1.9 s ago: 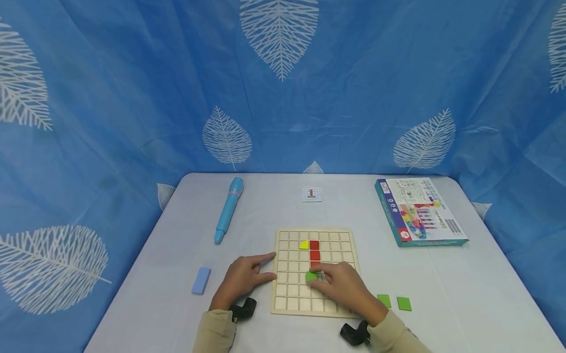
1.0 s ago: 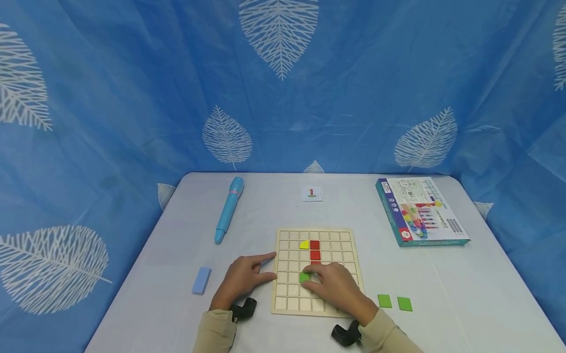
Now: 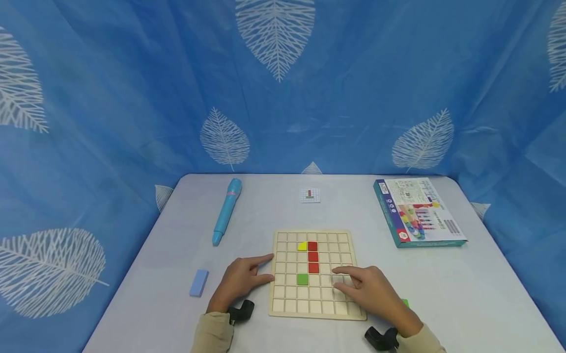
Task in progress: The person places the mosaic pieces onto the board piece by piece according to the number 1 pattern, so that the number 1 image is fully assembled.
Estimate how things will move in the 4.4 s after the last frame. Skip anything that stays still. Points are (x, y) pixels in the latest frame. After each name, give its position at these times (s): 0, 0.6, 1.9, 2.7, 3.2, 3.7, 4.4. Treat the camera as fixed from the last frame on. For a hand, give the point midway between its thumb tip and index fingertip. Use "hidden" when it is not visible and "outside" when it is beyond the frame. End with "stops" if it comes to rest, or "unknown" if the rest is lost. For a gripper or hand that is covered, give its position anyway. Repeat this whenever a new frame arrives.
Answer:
green square tile: (405, 303) (405, 303) (405, 303) (403, 302) (389, 292) (370, 285) (343, 276)
right hand: (335, 281) (380, 296) (407, 309) (408, 308) (393, 297) (372, 289) (345, 280)

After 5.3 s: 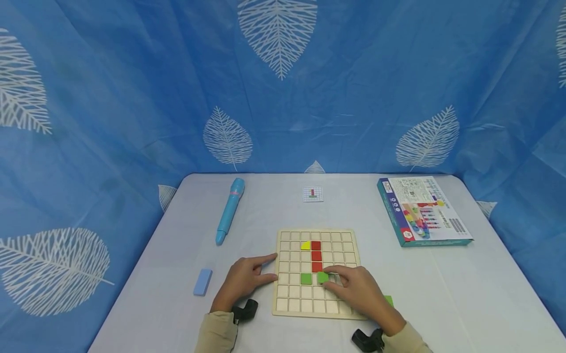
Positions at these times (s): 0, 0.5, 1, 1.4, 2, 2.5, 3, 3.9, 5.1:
green square tile: (388, 300) (388, 300) (388, 300) (388, 300) (388, 300) (388, 300) (388, 300) (384, 301) (352, 281)
right hand: (325, 281) (320, 281) (320, 282) (329, 276) (381, 288) (397, 304) (396, 306) (390, 307) (359, 284)

